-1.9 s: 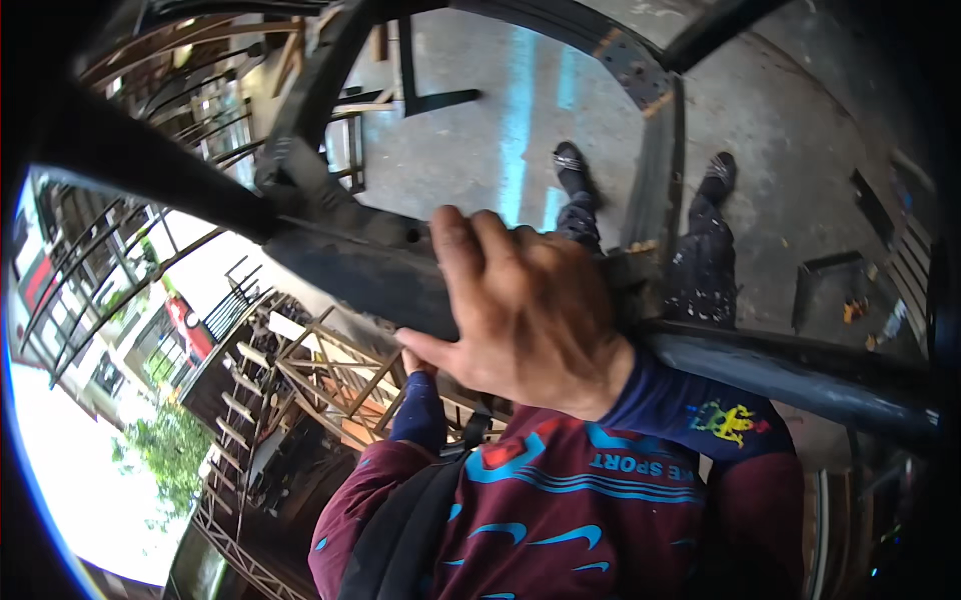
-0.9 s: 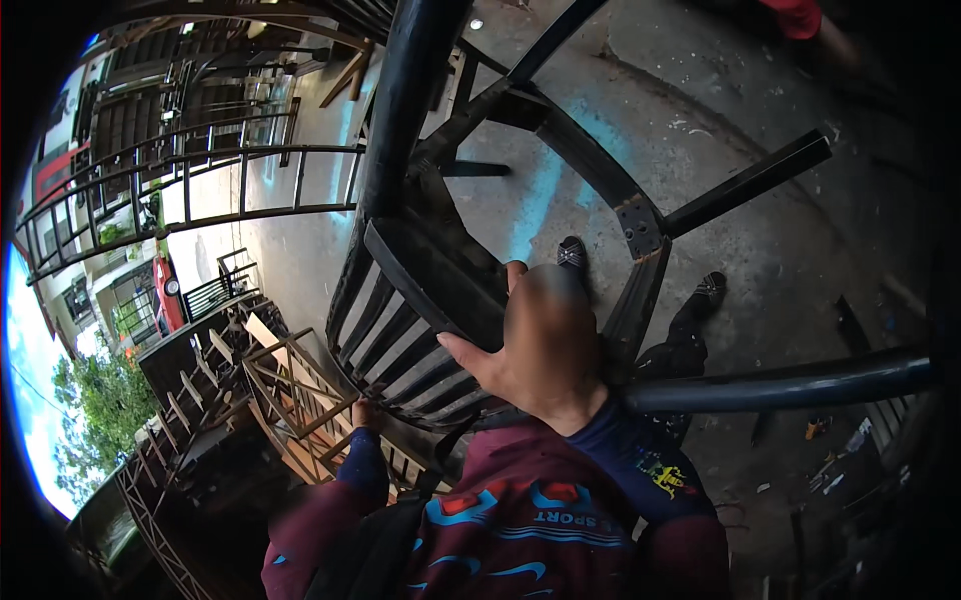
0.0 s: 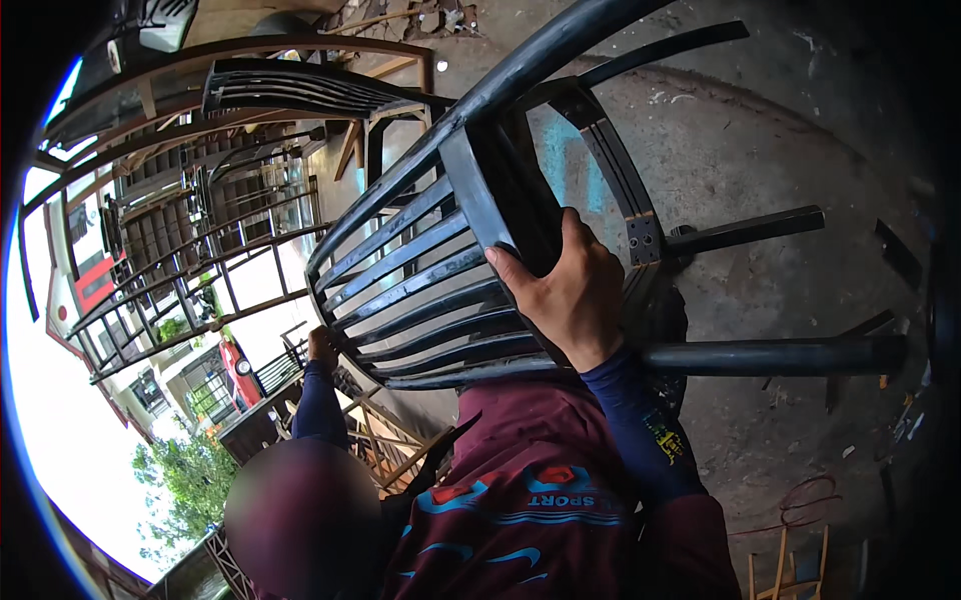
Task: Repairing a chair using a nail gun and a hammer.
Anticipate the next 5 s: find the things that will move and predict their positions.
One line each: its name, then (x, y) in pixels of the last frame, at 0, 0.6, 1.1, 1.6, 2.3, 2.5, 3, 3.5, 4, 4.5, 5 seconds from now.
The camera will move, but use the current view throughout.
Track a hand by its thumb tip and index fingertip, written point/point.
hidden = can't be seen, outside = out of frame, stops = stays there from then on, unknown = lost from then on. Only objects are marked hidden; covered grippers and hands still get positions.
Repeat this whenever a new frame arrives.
black slat-back chair without a seat: (503, 232) (502, 183) (490, 176) (474, 183) (495, 172) stops
left hand: (323, 324)/(329, 333) (338, 191)/(346, 196) (345, 195)/(343, 196) (319, 211)/(323, 208) (429, 360)/(439, 353) (497, 381)/(507, 368) (657, 414)/(659, 404) (669, 557)/(673, 545) (696, 570)/(697, 560) (712, 551)/(720, 543) (750, 597)/(756, 589)
right hand: (499, 252)/(563, 214) (520, 179)/(540, 175) (493, 170)/(522, 172) (493, 169)/(519, 174) (605, 425)/(611, 423) (689, 476)/(693, 475) (694, 545)/(692, 543) (720, 568)/(720, 565) (760, 547)/(759, 545) (790, 535)/(789, 532) (801, 537)/(800, 535)

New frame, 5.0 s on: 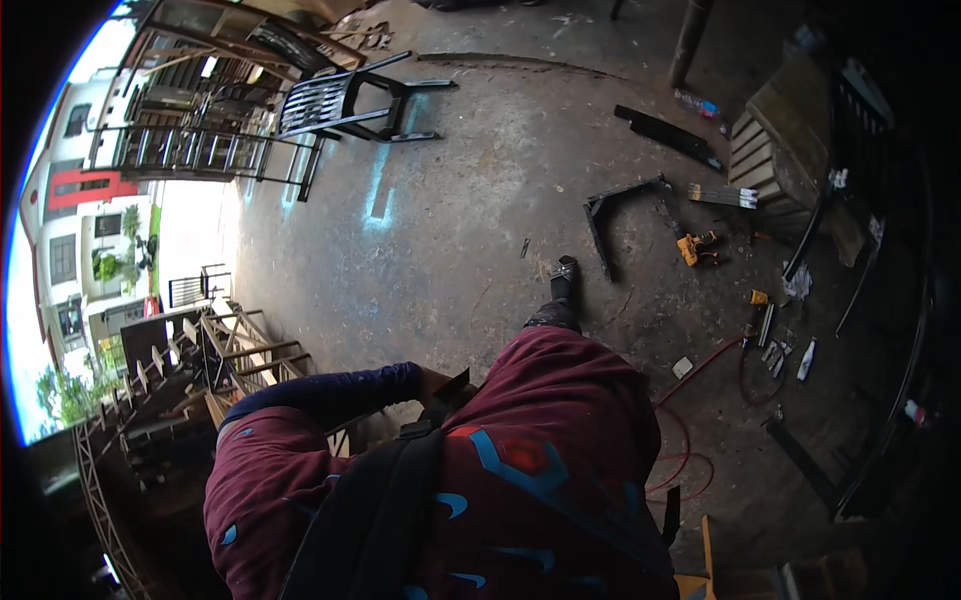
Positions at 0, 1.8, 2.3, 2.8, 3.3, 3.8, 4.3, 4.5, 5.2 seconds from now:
black slatted chair backrest with rear legs: (856, 157) (856, 157) (867, 167) (864, 119) (861, 107) (856, 113) (853, 128) (852, 135) (850, 143)
yellow pneumatic nail gun: (758, 312) (744, 283) (784, 278) (862, 256) (861, 245) (859, 246) (865, 241) (855, 249) (860, 174)
right hand: (592, 413)/(592, 414) (720, 297)/(738, 294) (762, 304)/(780, 300) (837, 287)/(840, 279) (847, 272)/(848, 265) (844, 276)/(846, 266) (849, 278)/(849, 269) (838, 295)/(843, 281) (841, 210)/(844, 205)

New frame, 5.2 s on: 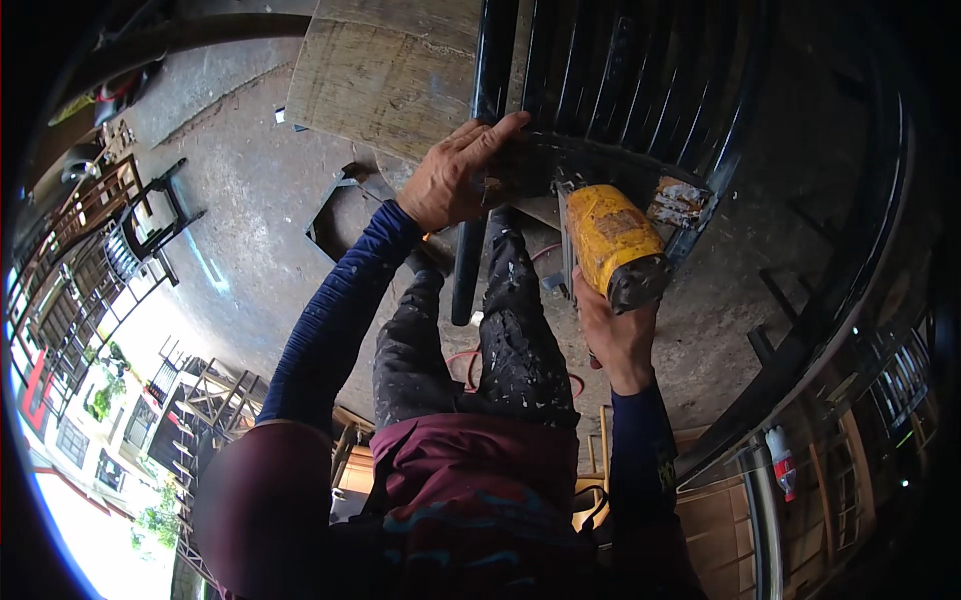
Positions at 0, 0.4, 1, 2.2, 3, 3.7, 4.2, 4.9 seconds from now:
black slatted chair backrest with rear legs: (616, 120) (627, 121) (622, 124) (626, 112) (625, 107) (642, 127) (642, 127) (646, 112)
yellow pneumatic nail gun: (611, 247) (610, 228) (609, 228) (601, 241) (591, 234) (528, 288) (544, 211) (533, 246)
left hand: (509, 188)/(526, 111) (502, 197)/(516, 117) (523, 183)/(555, 132) (506, 173)/(518, 106) (505, 163)/(519, 102) (399, 223)/(364, 190) (372, 365)/(359, 352) (486, 289)/(483, 244)
right hand: (575, 281)/(605, 250) (578, 263)/(595, 240) (577, 265)/(592, 249) (579, 260)/(587, 248) (576, 248)/(581, 247) (526, 305)/(547, 282) (537, 232)/(562, 213) (630, 307)/(666, 300)

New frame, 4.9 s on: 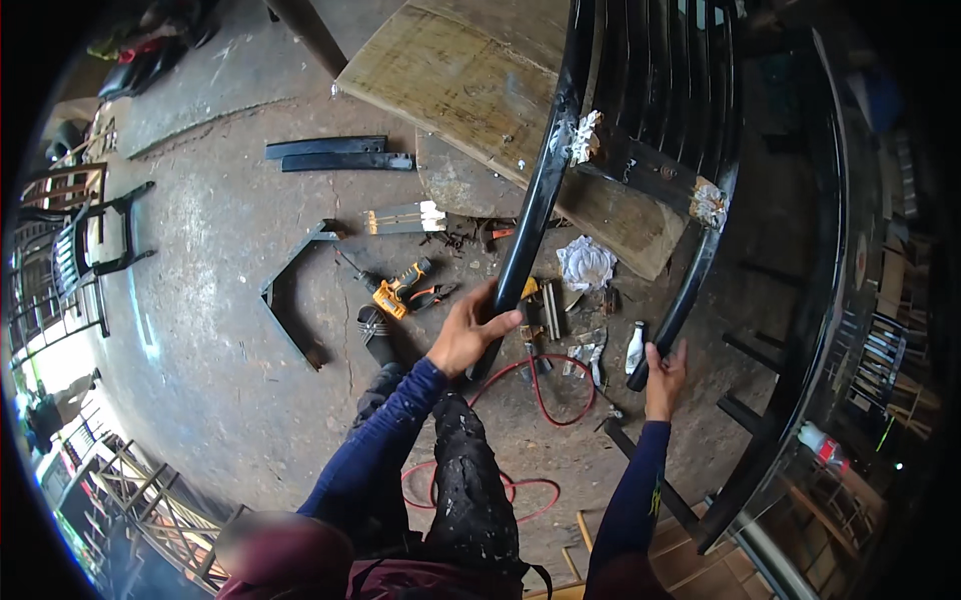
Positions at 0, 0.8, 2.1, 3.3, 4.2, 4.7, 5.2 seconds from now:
black slatted chair backrest with rear legs: (653, 150) (738, 125) (689, 164) (696, 167) (680, 73) (603, 61) (518, 49)
left hand: (524, 317)/(506, 280) outside/(808, 467) (591, 555)/(636, 452) (565, 560)/(602, 489) outside/(730, 7) unknown
right hand: (649, 348)/(676, 338) (608, 347)/(603, 346) (442, 298)/(447, 303) (599, 391)/(592, 379) (788, 410)/(802, 385) (876, 238)/(881, 198) (790, 99)/(783, 68)

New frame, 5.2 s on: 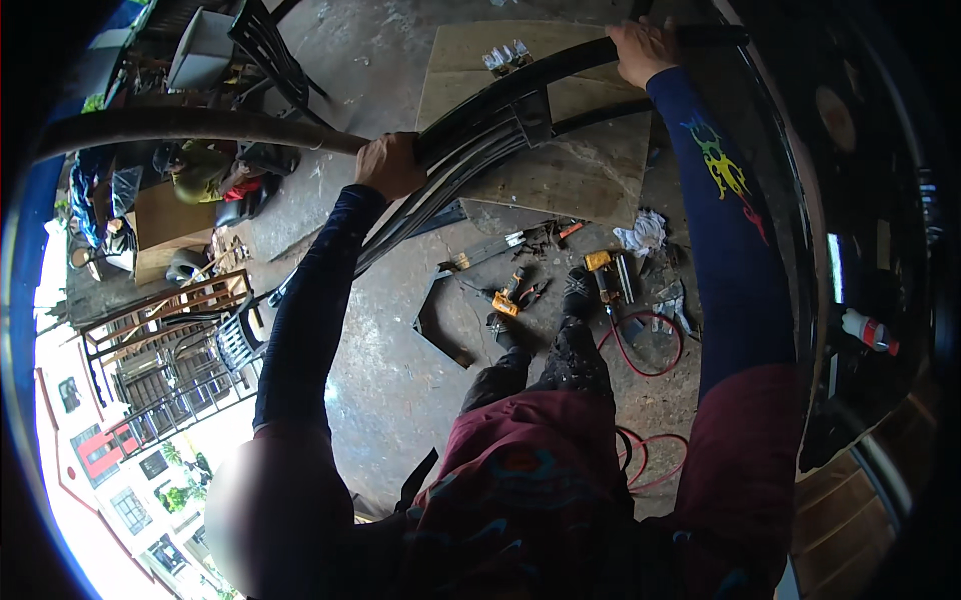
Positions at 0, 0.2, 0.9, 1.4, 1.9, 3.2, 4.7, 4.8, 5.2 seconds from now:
yellow pneumatic nail gun: (607, 271) (607, 271) (602, 275) (624, 301) (602, 113) (583, 101) (581, 106) (579, 106) (572, 109)
left hand: (417, 162)/(417, 147) (448, 146)/(443, 116) unknown
right hand: (630, 50)/(611, 31) (623, 48)/(607, 21) (593, 290)/(612, 274) (606, 311)/(618, 301) (569, 146)/(569, 129) (549, 135)/(546, 110) (547, 147)/(545, 120) (545, 148)/(543, 121) (543, 139)/(541, 131)

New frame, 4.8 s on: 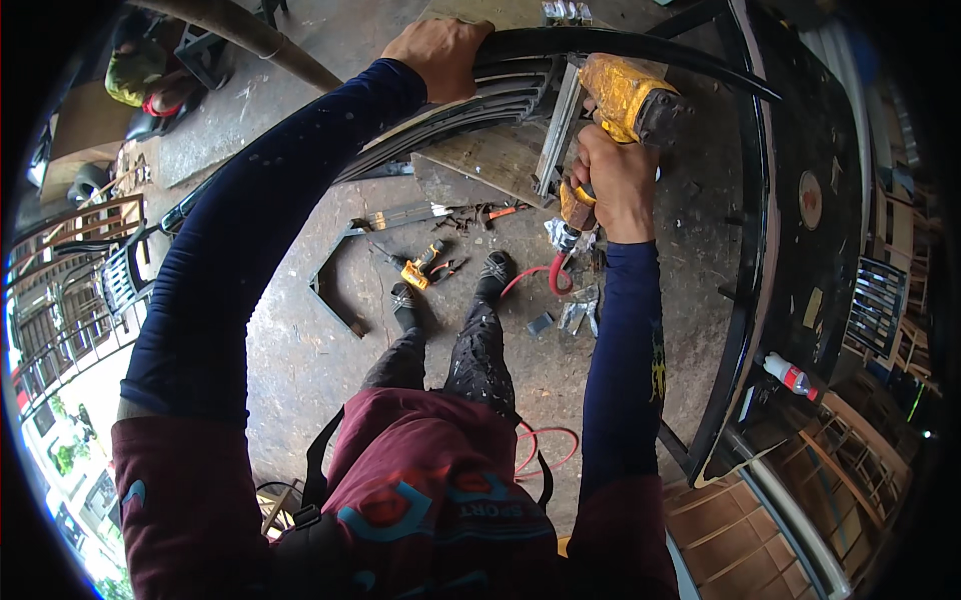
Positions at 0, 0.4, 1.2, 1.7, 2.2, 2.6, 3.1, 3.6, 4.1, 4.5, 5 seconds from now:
black slatted chair backrest with rear legs: (488, 93) (479, 99) (399, 72) (400, 85) (415, 104) (421, 104) (441, 105) (435, 106) (462, 90) (494, 113) (489, 210)
yellow pneumatic nail gun: (619, 106) (613, 107) (510, 254) (525, 215) (527, 175) (526, 170) (531, 180) (526, 177) (577, 182) (637, 221) (588, 379)
left hand: (461, 70)/(480, 31) (465, 67)/(483, 28) outside (412, 16)/outside (420, 28)/outside (425, 33)/outside (434, 35)/outside (434, 33)/outside (446, 47)/(451, 11) (465, 88)/(473, 72) (491, 261)/(524, 215)
right hand: (583, 136)/(586, 106) (582, 125)/(583, 117) (481, 272)/(480, 270) (498, 218)/(498, 210) (503, 168)/(504, 170) (500, 164)/(508, 154) (508, 178)/(511, 166) (504, 172)/(504, 164) (539, 185)/(551, 167) (603, 241)/(611, 243) (575, 399)/(576, 387)

